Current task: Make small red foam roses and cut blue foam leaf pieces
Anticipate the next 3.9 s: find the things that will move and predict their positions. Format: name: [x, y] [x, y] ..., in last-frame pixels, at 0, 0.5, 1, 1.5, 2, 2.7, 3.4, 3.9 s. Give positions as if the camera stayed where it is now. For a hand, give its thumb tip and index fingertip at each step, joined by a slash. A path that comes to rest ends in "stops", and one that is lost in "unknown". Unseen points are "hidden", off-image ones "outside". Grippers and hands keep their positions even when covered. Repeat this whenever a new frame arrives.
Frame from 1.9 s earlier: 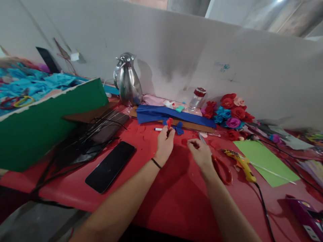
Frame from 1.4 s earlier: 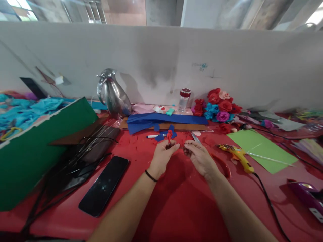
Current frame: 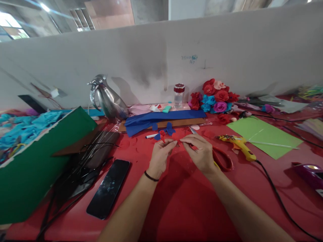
red foam petal: [179, 143] [179, 142] [179, 142] [179, 143] [178, 141] [176, 142] [177, 156] [177, 155]
yellow hot glue gun: [240, 144] [240, 144] [240, 144] [240, 144] [240, 144] [237, 144] [233, 144] [235, 132]
left hand: [177, 141]/[176, 146] [177, 143]/[176, 146] [179, 144]/[176, 143] [175, 146]/[175, 143] [175, 140]/[173, 144] [177, 145]/[176, 146] [177, 158]/[176, 158] [176, 158]/[176, 157]
right hand: [185, 141]/[179, 143] [185, 141]/[180, 140] [183, 142]/[182, 142] [186, 143]/[182, 145] [182, 142]/[181, 141] [217, 136]/[218, 139] [232, 151]/[240, 152] [224, 144]/[231, 140]

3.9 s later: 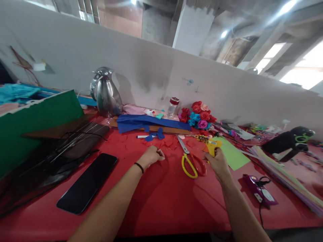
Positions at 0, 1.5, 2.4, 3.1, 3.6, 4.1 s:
yellow hot glue gun: [212, 145] [184, 165] [183, 175] [179, 180] [183, 182] [181, 183]
right hand: [203, 153]/[208, 150] [179, 173]/[186, 179] [183, 179]/[184, 181] [184, 180]/[183, 181] stops

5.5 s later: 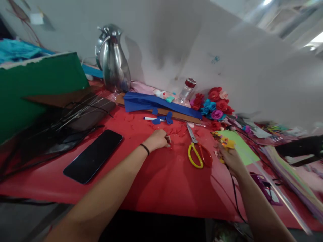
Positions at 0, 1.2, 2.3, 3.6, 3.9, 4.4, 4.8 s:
small red foam rose: hidden [170, 135] [184, 127] stops
left hand: [168, 147]/[169, 145] [172, 143]/[172, 140] [183, 130]/[177, 136] [183, 133]/[178, 136] stops
right hand: [216, 143]/[216, 147] [173, 143]/[170, 145] [193, 127]/[191, 128] [195, 127]/[191, 128] [195, 127]/[190, 128] stops

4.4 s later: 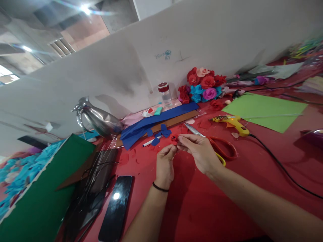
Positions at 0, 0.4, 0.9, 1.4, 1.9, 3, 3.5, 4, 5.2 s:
small red foam rose: [174, 139] [174, 139] [175, 141] [173, 140] [173, 141] [170, 141] stops
left hand: [178, 146]/[178, 148] [177, 146]/[178, 148] [178, 146]/[178, 150] [176, 146]/[178, 150] [178, 147]/[177, 150] [179, 148]/[177, 149] [177, 149]/[176, 149] [171, 146]/[169, 145] [174, 147]/[171, 146]
right hand: [178, 137]/[177, 138] [179, 137]/[177, 137] [178, 141]/[178, 140] [175, 145]/[174, 144] [174, 146]/[176, 148] [174, 149]/[172, 149] [173, 146]/[173, 150] [176, 145]/[174, 145] [178, 148]/[171, 147]

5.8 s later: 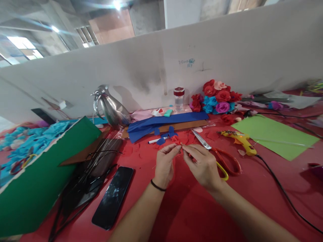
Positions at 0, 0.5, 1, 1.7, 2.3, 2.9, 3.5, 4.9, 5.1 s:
small red foam rose: [177, 141] [176, 141] [177, 144] [177, 141] [176, 142] [177, 142] [184, 146] stops
left hand: [182, 147]/[179, 147] [182, 147]/[179, 146] [184, 150]/[180, 149] [181, 148]/[179, 148] [181, 148]/[180, 149] [181, 147]/[184, 149] [183, 148]/[186, 149] [187, 149]/[187, 153] [185, 151]/[188, 155]
right hand: [187, 152]/[178, 148] [185, 151]/[179, 149] [183, 153]/[180, 152] [181, 152]/[179, 152] [181, 153]/[178, 153] [181, 152]/[178, 152] [189, 148]/[188, 148] stops

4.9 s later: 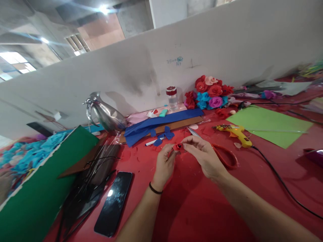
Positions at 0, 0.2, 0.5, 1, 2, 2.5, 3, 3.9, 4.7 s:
small red foam rose: [178, 147] [179, 147] [179, 146] [177, 147] [184, 153] [184, 153] [177, 146] [173, 143] [168, 138]
left hand: [181, 149]/[182, 152] [180, 150]/[183, 154] [179, 148]/[181, 152] [179, 149]/[182, 152] [182, 154]/[184, 161] [182, 154]/[185, 160] [177, 148]/[180, 153] [179, 150]/[177, 147] [174, 146]/[172, 145]
right hand: [183, 145]/[182, 147] [183, 146]/[181, 148] [183, 145]/[181, 149] [185, 142]/[185, 149] [183, 144]/[185, 150] [183, 146]/[185, 151] [177, 153]/[175, 152] [174, 153]/[172, 152] [180, 147]/[177, 149]

